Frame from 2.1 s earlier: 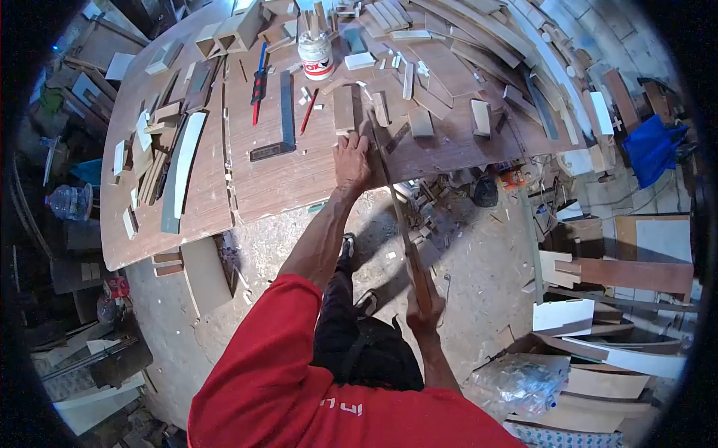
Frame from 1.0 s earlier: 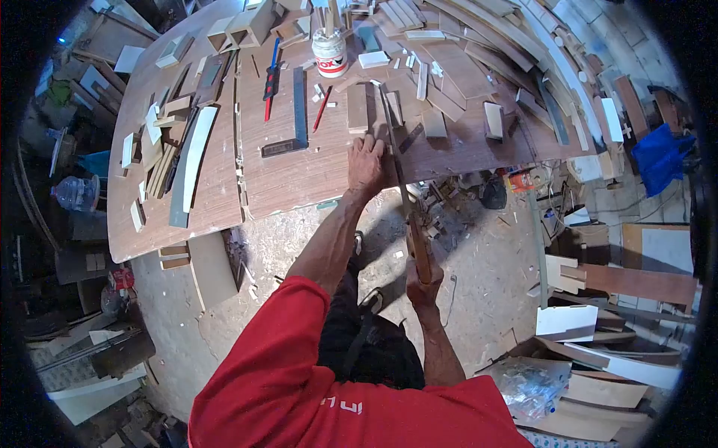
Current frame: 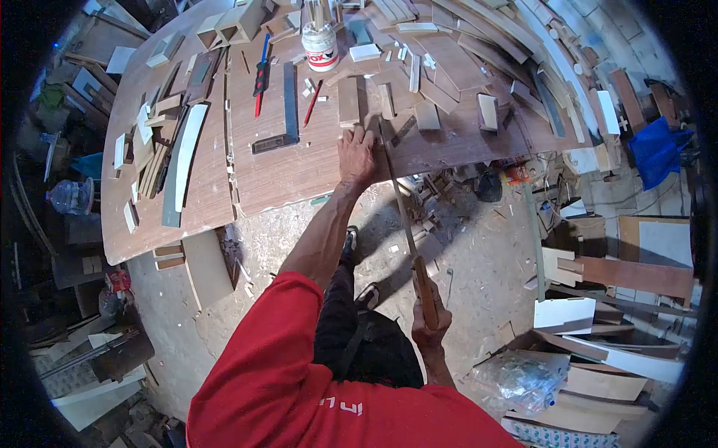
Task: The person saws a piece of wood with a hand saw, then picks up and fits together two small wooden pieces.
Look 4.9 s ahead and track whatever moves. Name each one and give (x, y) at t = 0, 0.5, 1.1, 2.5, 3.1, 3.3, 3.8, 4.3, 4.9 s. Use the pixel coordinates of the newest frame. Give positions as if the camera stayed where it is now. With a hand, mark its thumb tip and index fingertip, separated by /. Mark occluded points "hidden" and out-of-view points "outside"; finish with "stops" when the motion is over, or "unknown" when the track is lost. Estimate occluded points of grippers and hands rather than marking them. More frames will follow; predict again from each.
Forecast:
hand saw with wooden handle: (409, 237) (410, 235) (400, 193) (399, 185) (404, 222) (407, 201) (435, 212) (404, 209) (399, 185)
right hand: (419, 296)/(428, 278) (417, 293)/(425, 272) (413, 263)/(419, 241) (410, 249)/(414, 236) (413, 277)/(418, 261) (417, 267)/(423, 250) (434, 272)/(443, 258) (418, 268)/(426, 248) (411, 244)/(418, 224)

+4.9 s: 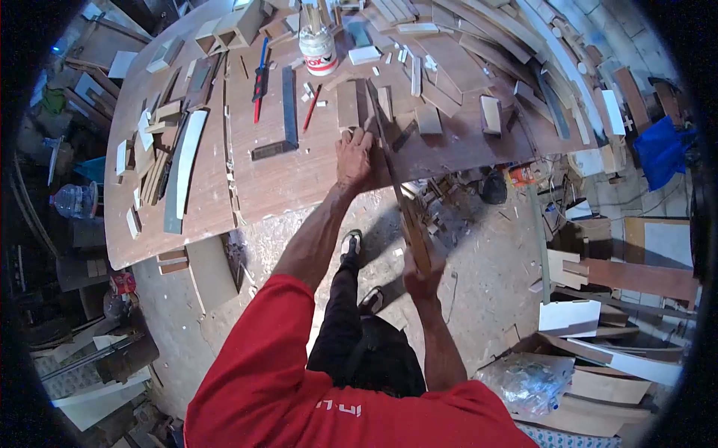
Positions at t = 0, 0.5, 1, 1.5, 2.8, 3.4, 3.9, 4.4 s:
hand saw with wooden handle: (399, 193) (401, 202) (398, 207) (404, 234) (410, 251) (410, 248) (411, 233) (411, 255)
small wooden strip: (355, 141) (358, 146) (359, 147) (361, 156) (366, 166) (365, 162) stops
left hand: (370, 149)/(371, 141) (374, 156)/(375, 148) (376, 159)/(374, 149) (381, 163)/(379, 155) (381, 178)/(380, 168) (383, 172)/(377, 156) (384, 167)/(375, 150) (382, 163)/(374, 149)
right hand: (411, 253)/(419, 233) (406, 263)/(415, 243) (407, 277)/(417, 255) (409, 303)/(421, 281) (417, 318)/(429, 295) (415, 309)/(426, 290) (419, 299)/(421, 291) (418, 323)/(430, 301)

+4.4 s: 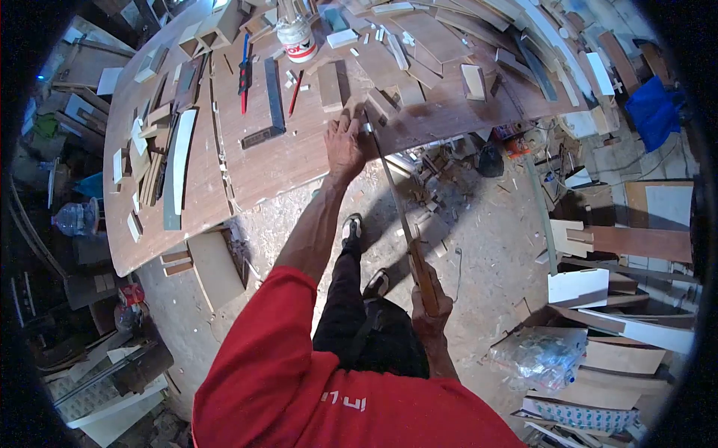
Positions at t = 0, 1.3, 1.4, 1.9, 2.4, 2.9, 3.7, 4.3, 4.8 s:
hand saw with wooden handle: (404, 222) (409, 217) (409, 218) (407, 226) (411, 235) (435, 208) (412, 217) (409, 219) (406, 219)
left hand: (367, 135)/(358, 122) (356, 134)/(356, 119) (357, 135)/(357, 121) (363, 143)/(363, 124) (366, 141)/(363, 128) (369, 143)/(366, 128) (370, 143)/(366, 129) (370, 142)/(365, 122) (374, 196)/(370, 177)
right hand: (418, 291)/(428, 267) (423, 285)/(433, 263) (422, 285)/(433, 263) (420, 290)/(430, 267) (421, 295)/(431, 272) (446, 285)/(459, 263) (429, 284)/(439, 261) (423, 287)/(434, 264) (421, 284)/(432, 261)

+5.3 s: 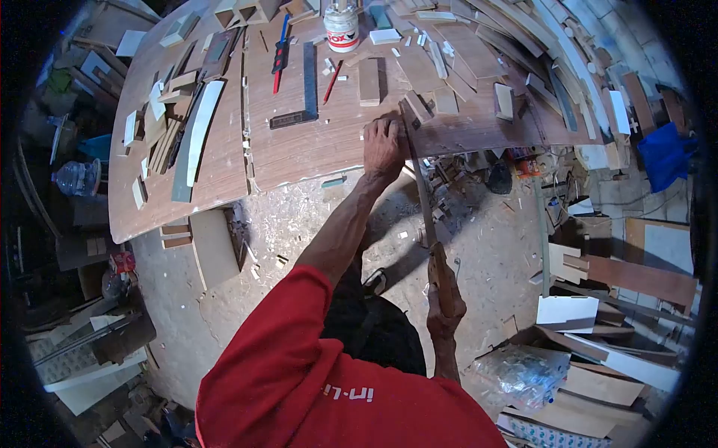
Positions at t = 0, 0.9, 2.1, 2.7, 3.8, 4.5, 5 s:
hand saw with wooden handle: (429, 222) (427, 216) (433, 221) (430, 207) (421, 198) (420, 207) (416, 186)
small wooden strip: (385, 132) (381, 129) (380, 125) (380, 120) (382, 123) (377, 120) (375, 119)
left hand: (402, 140)/(397, 121) (396, 140)/(391, 123) (389, 134)/(393, 116) (390, 128)/(393, 116) (390, 134)/(391, 123) (385, 126)/(388, 111) (384, 126)/(384, 118)
right hand: (435, 286)/(450, 265) (434, 283)/(444, 263) (437, 282)/(450, 262) (435, 274)/(447, 252) (425, 260)/(435, 241) (425, 264)/(436, 245) (422, 255)/(428, 234)

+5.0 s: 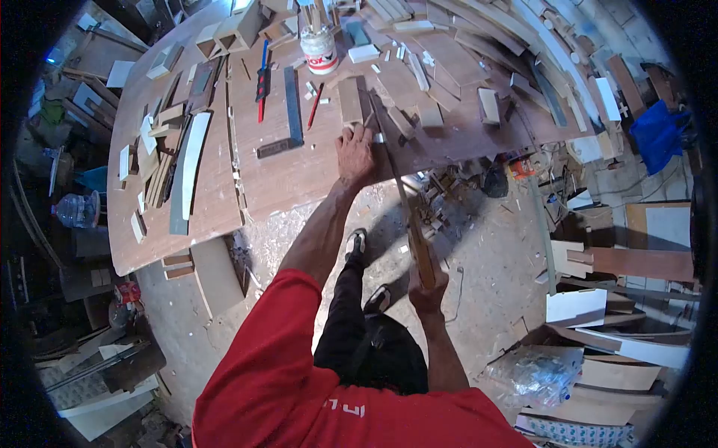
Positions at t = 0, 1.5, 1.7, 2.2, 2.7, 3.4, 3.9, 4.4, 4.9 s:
hand saw with wooden handle: (405, 204) (404, 205) (410, 231) (407, 204) (406, 202) (414, 226) (409, 200) (415, 233) (411, 220)
right hand: (417, 273)/(422, 252) (417, 274)/(418, 273) (421, 290)/(429, 269) (419, 274)/(425, 253) (416, 264)/(426, 242) (421, 282)/(430, 261) (422, 265)/(424, 259) (425, 297)/(434, 275) (416, 269)/(423, 253)

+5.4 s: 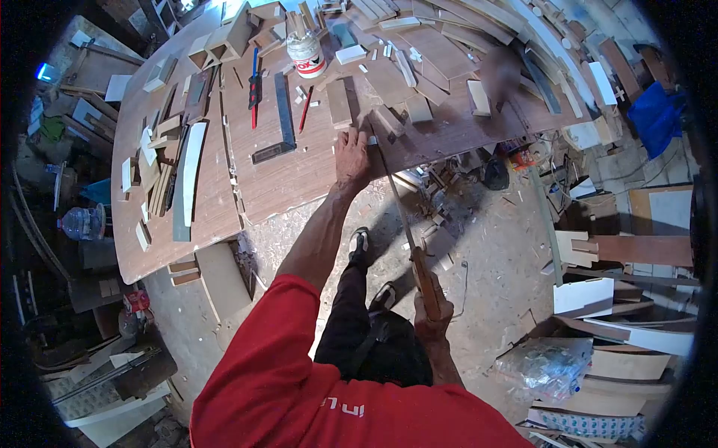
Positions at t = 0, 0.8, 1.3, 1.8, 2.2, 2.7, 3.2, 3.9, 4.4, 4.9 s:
hand saw with wooden handle: (407, 230) (412, 238) (411, 238) (414, 236) (413, 229) (409, 228) (411, 230) (407, 229) (395, 195) (398, 199)
right hand: (420, 294)/(429, 271) (425, 307)/(434, 281) (421, 299)/(431, 277) (428, 303)/(441, 278) (427, 298)/(441, 274) (421, 295)/(431, 272) (422, 294)/(434, 275) (418, 296)/(430, 272) (404, 252)/(413, 230) (407, 250)/(418, 227)

